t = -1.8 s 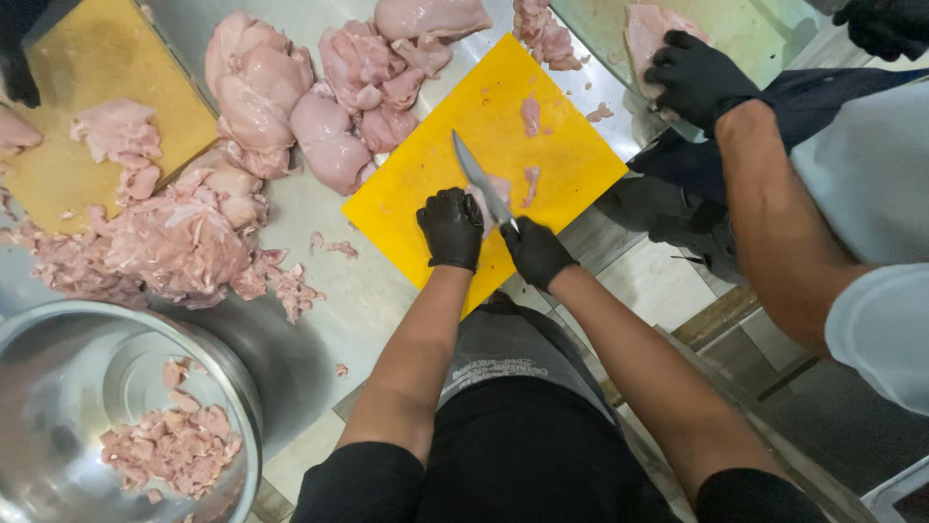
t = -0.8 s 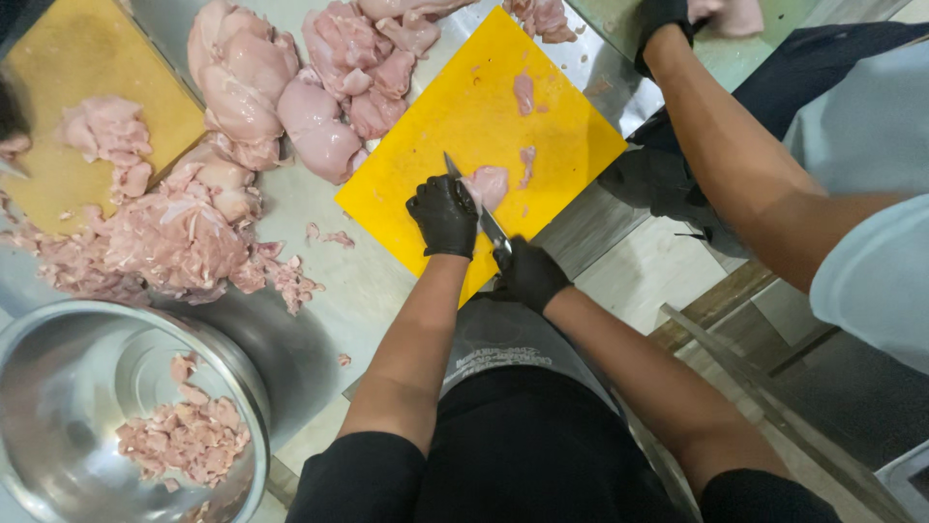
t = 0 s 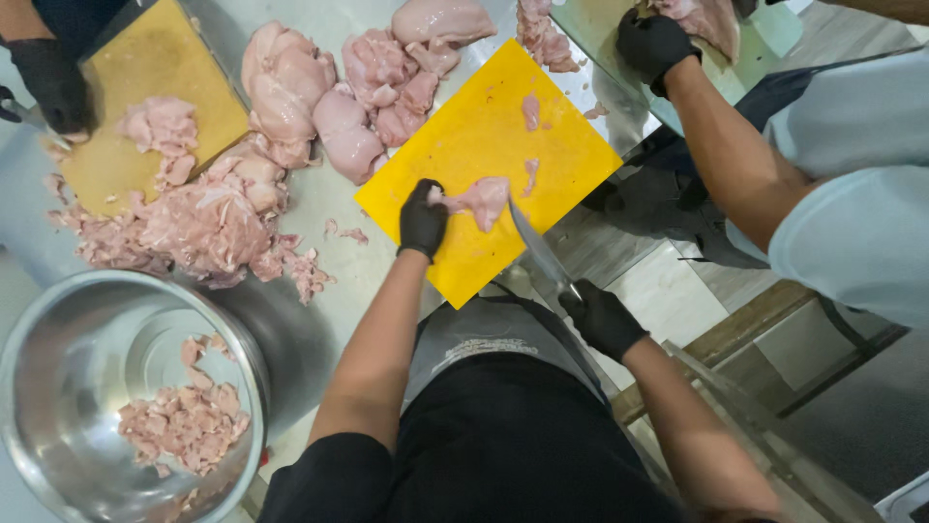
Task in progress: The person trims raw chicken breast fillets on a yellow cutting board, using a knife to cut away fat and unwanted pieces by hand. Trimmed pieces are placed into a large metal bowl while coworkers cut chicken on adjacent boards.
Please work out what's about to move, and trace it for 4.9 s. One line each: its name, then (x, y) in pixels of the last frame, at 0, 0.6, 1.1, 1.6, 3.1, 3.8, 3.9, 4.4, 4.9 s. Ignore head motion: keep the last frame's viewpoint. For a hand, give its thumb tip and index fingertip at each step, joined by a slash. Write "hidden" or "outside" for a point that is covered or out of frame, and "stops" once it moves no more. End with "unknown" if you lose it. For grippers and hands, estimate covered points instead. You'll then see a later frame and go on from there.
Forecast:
red-handled kitchen knife: (552, 266) (490, 243) (520, 229) (506, 216) (508, 263) (543, 280) (537, 279) (491, 240) (492, 249)
small chicken offcut: (443, 199) (443, 231) (327, 180) stops
left hand: (440, 197)/(442, 187) (446, 228)/(444, 235) (452, 186)/(439, 177) (477, 191)/(472, 195) (469, 194)/(462, 194) (447, 220)/(447, 210) (448, 224)/(445, 211) (461, 215)/(450, 205) (453, 207)/(441, 201)
right hand: (561, 297)/(566, 298) (508, 270)/(516, 263) (533, 256)/(539, 258) (515, 242)/(529, 250) (514, 290)/(527, 287) (551, 308)/(567, 308) (545, 311)/(559, 312) (505, 270)/(519, 268) (505, 274)/(514, 263)

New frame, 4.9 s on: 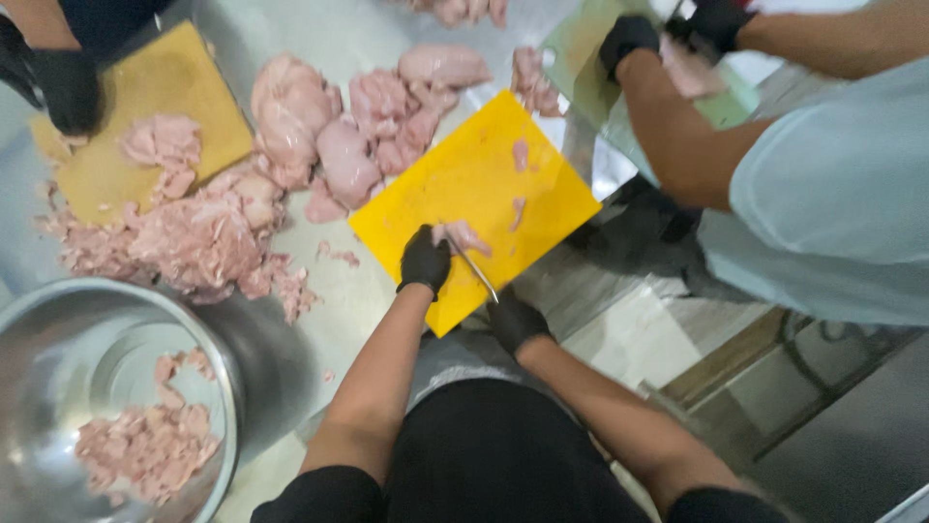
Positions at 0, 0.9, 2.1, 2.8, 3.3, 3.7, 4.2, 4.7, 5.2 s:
red-handled kitchen knife: (480, 278) (559, 336) (479, 256) (477, 259) (486, 261) (431, 249) (449, 251) stops
left hand: (446, 234)/(434, 229) (355, 162)/(327, 142) (373, 175)/(374, 169) (372, 169)/(378, 165) (376, 172)/(375, 163) (383, 177)/(379, 168) (376, 182)/(374, 175) (361, 202)/(341, 161) (322, 150)/(326, 175)
right hand: (492, 302)/(500, 292) (566, 369)/(575, 380) (515, 76)/(529, 77) (530, 84)/(532, 71) (546, 83)/(550, 65) (424, 234)/(434, 232) (437, 275)/(444, 267) (442, 280)/(450, 280) (465, 280)/(471, 286)

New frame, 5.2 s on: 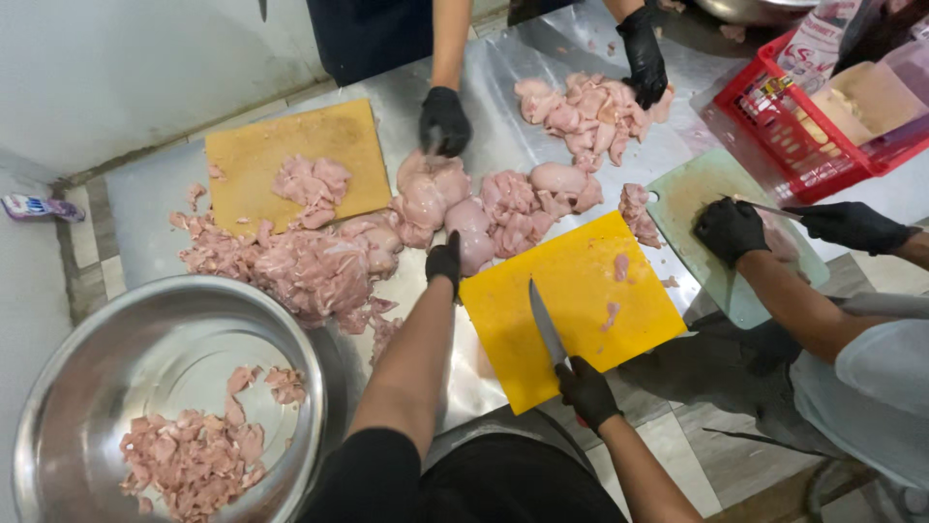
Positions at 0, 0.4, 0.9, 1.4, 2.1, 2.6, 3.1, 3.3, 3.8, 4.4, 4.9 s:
red-handled kitchen knife: (552, 338) (589, 355) (592, 340) (624, 325) (585, 339) (585, 338) (574, 327) (548, 302) (592, 360) (583, 323) (633, 323)
chicken breast fillet: (469, 232) (484, 225) (480, 246) (550, 298) (544, 289) (541, 286) (540, 284) (540, 285) (539, 284) (539, 292) (577, 310)
left hand: (465, 225)/(453, 244) (492, 193)/(491, 212) (494, 227)/(505, 229) (550, 284)/(550, 272) (544, 300)/(514, 273) (556, 323)/(537, 294) (555, 323)/(535, 295) (555, 318)/(533, 294) (536, 322)/(531, 294) (537, 293)/(520, 290) (573, 288)/(574, 275)
right hand: (557, 368)/(559, 376) (592, 384)/(589, 389) (598, 369)/(594, 374) (618, 352)/(612, 353) (601, 374)/(603, 357) (598, 366)/(604, 359) (588, 356)/(601, 350) (561, 329)/(571, 319) (618, 399)/(630, 394) (600, 357)/(607, 352) (643, 368)/(638, 350)

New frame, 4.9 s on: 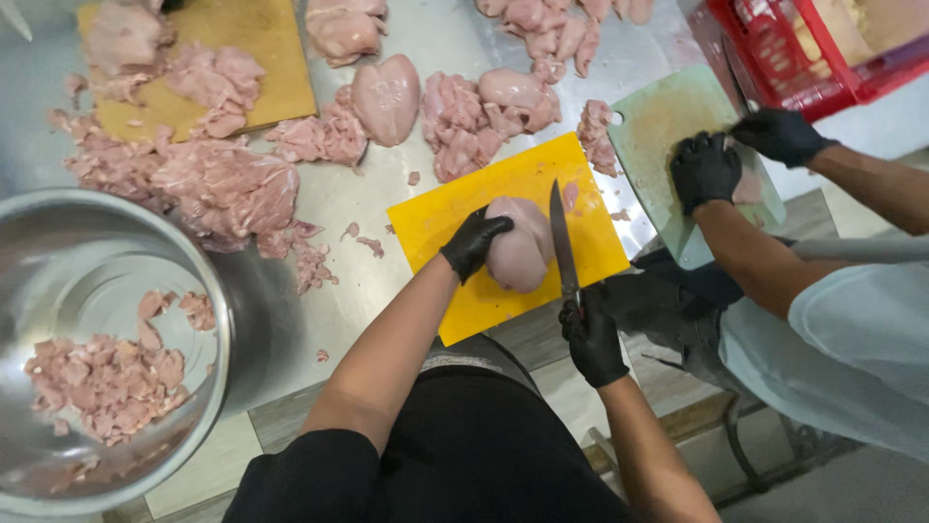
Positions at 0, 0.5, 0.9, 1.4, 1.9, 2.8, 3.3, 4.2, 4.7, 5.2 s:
red-handled kitchen knife: (566, 261) (514, 287) (502, 272) (497, 270) (497, 242) (525, 277) (486, 300) (465, 293) (463, 304) (460, 295)
chicken breast fillet: (518, 243) (506, 253) (505, 249) (498, 250) (456, 280) (472, 249) (474, 251) (469, 247) (468, 258) (474, 260)
chicken fat trimming: hidden hidden hidden hidden hidden hidden hidden hidden (442, 279) (414, 305)
left hand: (509, 221)/(514, 205) (492, 250)/(469, 233) (491, 239)/(478, 241) (484, 238)/(474, 235) (461, 272)/(464, 261) (469, 270)/(468, 259) (452, 275)/(448, 278) (446, 287)/(443, 281) (445, 283)/(436, 283) (413, 300)/(430, 297)
right hand: (569, 308)/(568, 290) (520, 329)/(530, 326) (498, 309)/(510, 309) (495, 298)/(507, 294) (502, 272)/(514, 263) (525, 313)/(536, 311) (494, 335)/(503, 331) (466, 325)/(483, 317) (452, 309)/(464, 311) (454, 323)/(469, 320)

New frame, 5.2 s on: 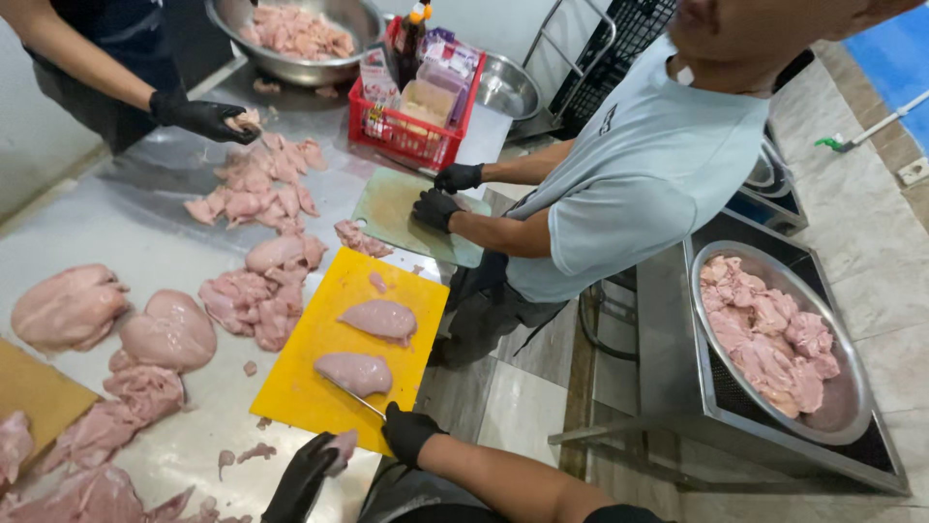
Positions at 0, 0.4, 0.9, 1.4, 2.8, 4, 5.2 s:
red-handled kitchen knife: (369, 407) (378, 405) (383, 404) (385, 404) (457, 383) (408, 385) (337, 333)
chicken breast fillet: (354, 373) (354, 373) (354, 373) (354, 373) (368, 361) (357, 373) (340, 391)
chicken fat trimming: (341, 447) (302, 476) (325, 480) (282, 450) hidden hidden hidden
left hand: (338, 442)/(348, 431) (324, 445)/(319, 430) (325, 489)/(321, 467) (294, 443)/(300, 440) (393, 371)/(393, 365) (346, 389)/(326, 396) (343, 384)/(315, 364)
right hand: (384, 429)/(392, 417) (402, 436)/(407, 420) (396, 434)/(400, 427) (396, 450)/(404, 424) (487, 383)/(488, 380) (425, 400)/(430, 406) (337, 387)/(332, 381)

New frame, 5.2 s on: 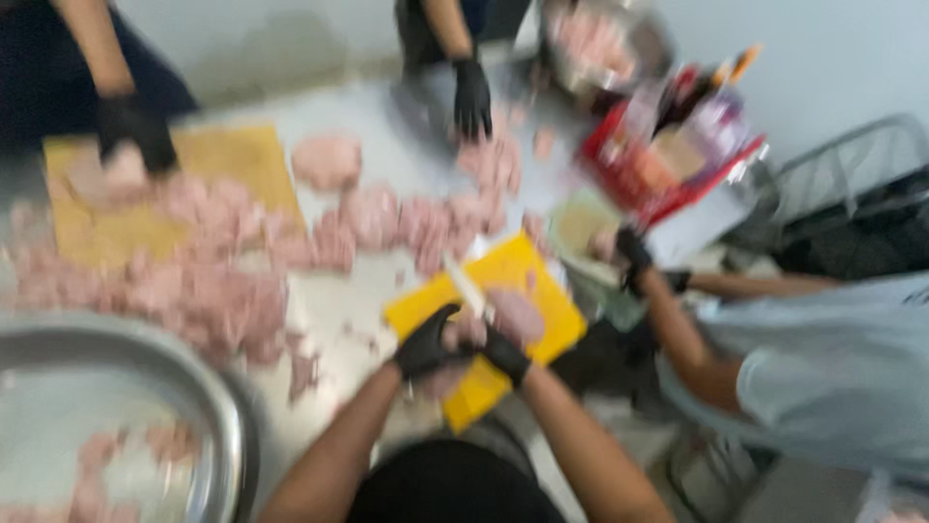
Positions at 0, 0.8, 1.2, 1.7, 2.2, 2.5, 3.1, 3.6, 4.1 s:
red-handled kitchen knife: (475, 298) (464, 303) (480, 316) stops
chicken breast fillet: (457, 344) (461, 335) (449, 379) (429, 386) (425, 400) (405, 392) (436, 399) (441, 375) (470, 353)
left hand: (466, 340)/(455, 309) (473, 343)/(463, 331) (464, 390)/(457, 381) (451, 385)/(443, 379) (435, 386)/(435, 382) (432, 380)/(422, 372) (441, 394)/(441, 388) (448, 367)/(449, 357) (473, 319)/(474, 311)
right hand: (458, 339)/(456, 332) (471, 336)/(476, 346) (456, 374)/(457, 381) (449, 364)/(443, 374) (445, 357)/(436, 370) (464, 357)/(459, 370) (602, 266)/(596, 249) (454, 373)/(452, 374) (506, 315)/(516, 338)

